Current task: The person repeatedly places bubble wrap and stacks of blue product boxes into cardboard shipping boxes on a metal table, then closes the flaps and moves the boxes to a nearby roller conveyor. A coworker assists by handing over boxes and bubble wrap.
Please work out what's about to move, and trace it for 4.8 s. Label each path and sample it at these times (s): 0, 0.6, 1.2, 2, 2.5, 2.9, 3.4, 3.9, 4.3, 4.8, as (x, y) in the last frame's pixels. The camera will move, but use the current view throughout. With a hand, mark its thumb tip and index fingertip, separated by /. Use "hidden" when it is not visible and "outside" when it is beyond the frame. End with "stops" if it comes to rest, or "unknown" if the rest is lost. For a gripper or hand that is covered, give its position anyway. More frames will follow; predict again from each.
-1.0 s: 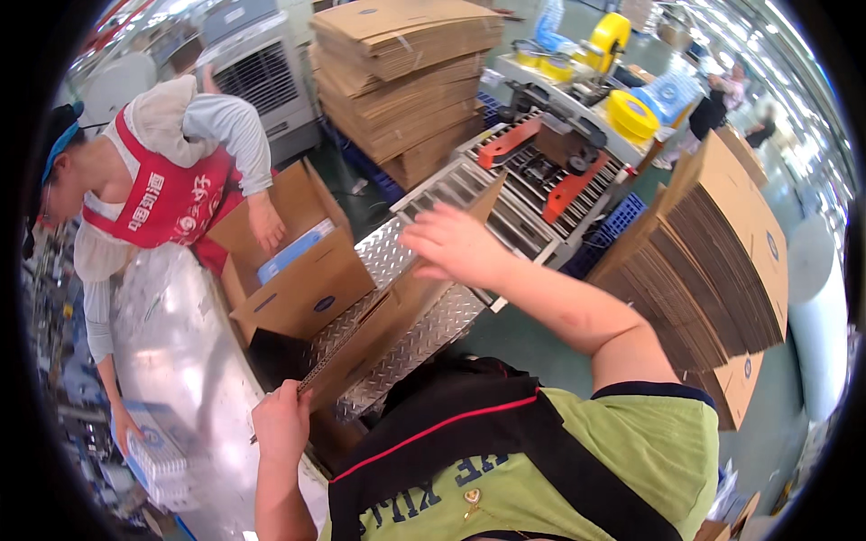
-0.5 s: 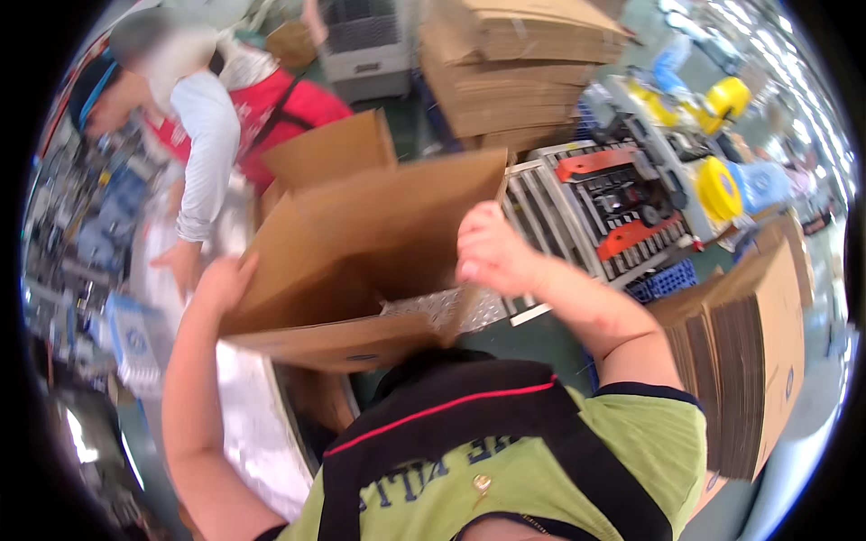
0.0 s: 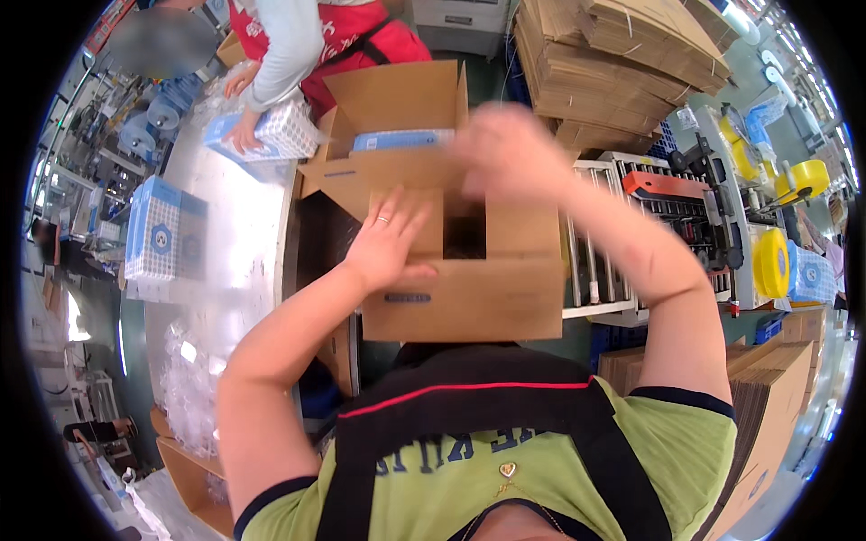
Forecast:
brown cardboard shipping box: (460, 250) (411, 257) (504, 241) (426, 240) (445, 231) (435, 240) (428, 243) (418, 248) (385, 257) (375, 254)
small clear plastic pieces: hidden hidden hidden hidden (220, 348) (252, 366) (284, 328) (392, 245) (389, 272) (389, 272)
left hand: (434, 278)/(431, 221) (328, 251)/(324, 233) (421, 257)/(409, 232) (246, 334)/(228, 323) (209, 346)/(210, 345) (230, 362)/(230, 362) (254, 334)/(257, 334) (331, 260)/(342, 251) (311, 286)/(309, 286) (312, 290)/(309, 283)
right hand: (480, 218)/(468, 191) (543, 256)/(537, 263) (475, 287)/(473, 252) (454, 244)/(479, 207) (473, 244)/(492, 205) (467, 244)/(484, 205) (465, 246)/(482, 209) (449, 251)/(472, 216) (441, 253)/(467, 222) (139, 337)/(95, 353)

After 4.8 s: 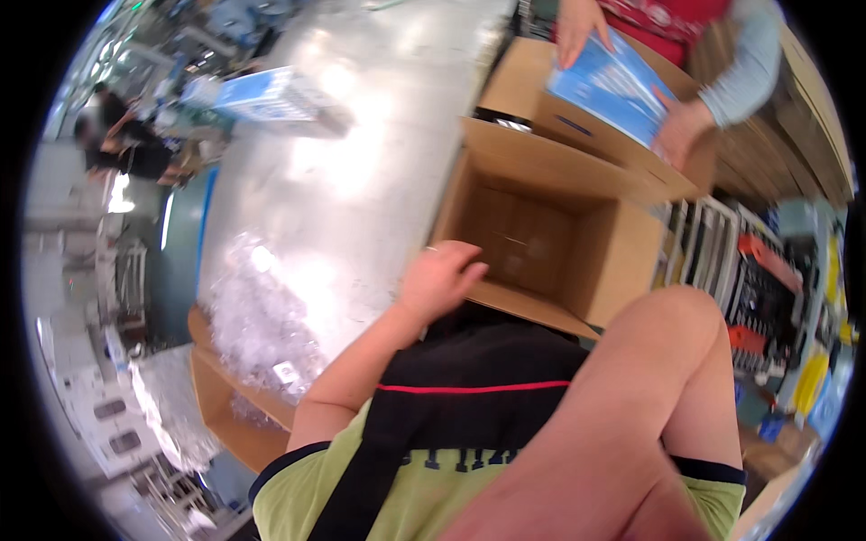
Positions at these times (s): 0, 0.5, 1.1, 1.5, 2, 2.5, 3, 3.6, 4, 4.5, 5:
brown cardboard shipping box: (534, 233) (538, 210) stops
blue and white product box: (267, 95) (267, 95) (309, 221) (307, 223) (323, 224) (311, 224) (395, 224) (546, 267) (544, 272) (490, 252) (490, 252)
blue and white product box: (203, 92) (203, 92) (203, 92) (237, 130) (285, 191) (293, 190) (392, 132) (548, 210) (547, 226) (496, 210) (496, 210)
blue and white product box: hidden hidden (149, 139) (149, 139) (228, 112) (261, 162) (357, 43) (544, 152) (541, 175) (479, 170) (479, 170)
blue and white product box: hidden hidden (124, 165) (124, 165) (124, 165) (124, 165) (124, 165) (124, 165) (124, 165) (342, 115) (333, 126)
left hand: (478, 265)/(470, 253) (375, 264)/(368, 246) (335, 223)/(311, 175) (343, 234)/(320, 179) (367, 237)/(335, 180) (307, 228)/(278, 192) (317, 150)/(301, 132) (471, 185)/(463, 157) (525, 254)/(527, 193) (349, 129)/(333, 114) (387, 171)/(362, 128)
right hand: outside (283, 162)/(270, 153) (322, 159)/(302, 128) (305, 113)/(287, 73) (264, 108)/(259, 71) (373, 85)/(364, 68) (525, 55)/(490, 64) (648, 203)/(652, 184) (583, 272)/(590, 205) (392, 143)/(380, 87) (446, 120)/(452, 114)

